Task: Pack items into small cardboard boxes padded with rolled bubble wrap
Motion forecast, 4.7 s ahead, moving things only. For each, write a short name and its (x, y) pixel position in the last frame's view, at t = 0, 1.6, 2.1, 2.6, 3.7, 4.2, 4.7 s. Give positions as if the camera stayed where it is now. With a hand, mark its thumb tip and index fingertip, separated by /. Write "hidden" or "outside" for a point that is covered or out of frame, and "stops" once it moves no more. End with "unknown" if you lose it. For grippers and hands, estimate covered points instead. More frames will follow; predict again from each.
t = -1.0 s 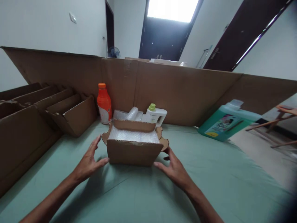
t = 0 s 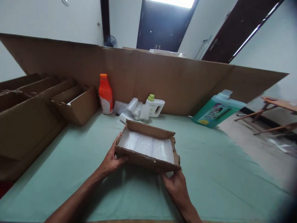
small cardboard box filled with bubble wrap: (148, 149) (250, 139) (237, 136) stops
small cardboard box with a white carton: (78, 105) (78, 105) (78, 105) (78, 105) (82, 129) (85, 157) (142, 134)
left hand: (129, 156)/(121, 134) (171, 179)/(177, 166) (171, 179)/(176, 167) unknown
right hand: (159, 166)/(168, 150) (247, 148)/(275, 148) (245, 152)/(278, 161) (149, 160)/(145, 153) (138, 156)/(136, 149) (113, 163)/(113, 143) (150, 145)/(151, 143)

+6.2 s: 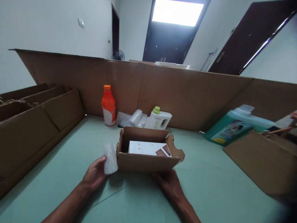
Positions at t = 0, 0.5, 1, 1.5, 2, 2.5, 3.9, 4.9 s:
small cardboard box with a white carton: (146, 152) (145, 136) stops
bubble wrap strip: (110, 159) (111, 147) (123, 201) outside outside outside outside (137, 195)
bubble wrap strip: hidden hidden (137, 188) (134, 175) (145, 190) (143, 191) (143, 191) hidden
left hand: (106, 155)/(110, 154) (109, 146)/(112, 146) (112, 192)/(117, 189) (118, 191)/(119, 174) (105, 184)/(108, 171) outside/(87, 209) unknown
right hand: (153, 171)/(155, 157) (156, 155)/(159, 148) (135, 196)/(133, 185) (147, 184)/(148, 181) (175, 191)/(187, 176) outside outside (169, 187)/(174, 179)

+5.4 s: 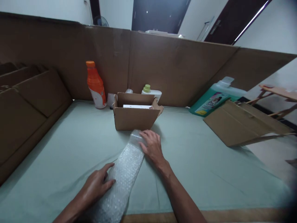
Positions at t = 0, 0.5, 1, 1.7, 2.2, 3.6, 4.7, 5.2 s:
bubble wrap strip: (123, 175) (125, 172) (125, 172) (118, 186) (121, 175) (128, 184) (127, 201) (127, 196)
left hand: (111, 177)/(112, 164) (120, 124)/(118, 115) (112, 152)/(114, 146) (106, 181)/(113, 181) (109, 180)/(116, 163) (110, 213)/(121, 209) (119, 222)/(123, 213) (118, 202)/(120, 201)
right hand: (142, 141)/(140, 135) (147, 124)/(150, 120) (149, 140)/(147, 137) (119, 214)/(111, 201) (128, 176)/(126, 176) (136, 140)/(134, 135) (133, 156)/(130, 151) (142, 191)/(132, 172)

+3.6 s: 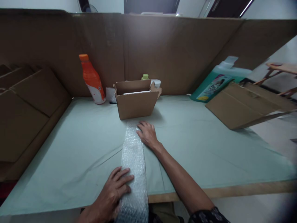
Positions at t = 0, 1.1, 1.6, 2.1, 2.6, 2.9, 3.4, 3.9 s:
bubble wrap strip: (134, 170) (134, 181) (133, 174) (133, 158) (130, 161) (128, 158) (127, 154) (125, 163)
left hand: (120, 197)/(130, 193) (129, 204)/(132, 197) (126, 187)/(128, 187) (125, 166)/(123, 153) (124, 171)/(128, 161) (126, 167)/(125, 156) (123, 153)/(123, 146) (126, 167)/(128, 156)
right hand: (138, 131)/(136, 126) (137, 146)/(134, 142) (148, 176)/(137, 161) (138, 187)/(132, 174) (139, 172)/(135, 163) (135, 173)/(130, 165) (133, 165)/(128, 155) (129, 163)/(132, 171)

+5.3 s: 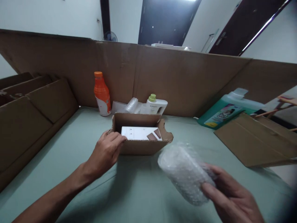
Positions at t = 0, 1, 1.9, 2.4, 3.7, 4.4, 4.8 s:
small cardboard box with a white carton: (139, 136) (133, 144) (136, 144) (135, 144) (137, 142) (133, 144) (137, 145)
bubble wrap strip: (185, 173) hidden (115, 141) stops
left hand: (121, 141)/(127, 142) (116, 149)/(123, 143) (111, 155)/(104, 137) (119, 157)/(115, 144) (116, 156)/(113, 143) (120, 158)/(114, 144) (118, 160)/(114, 145)

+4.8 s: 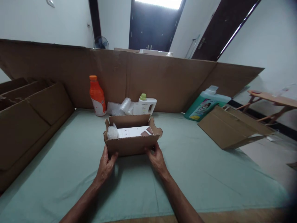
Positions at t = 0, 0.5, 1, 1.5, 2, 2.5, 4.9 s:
small cardboard box with a white carton: (131, 137) (131, 139) (142, 143) (153, 146) (155, 146) (154, 140) (220, 129)
left hand: (116, 149)/(112, 139) (115, 152)/(110, 142) (122, 187)/(122, 173) (160, 222)/(161, 193) (135, 147)/(132, 136) (119, 150)/(117, 141) (158, 175)/(163, 171)

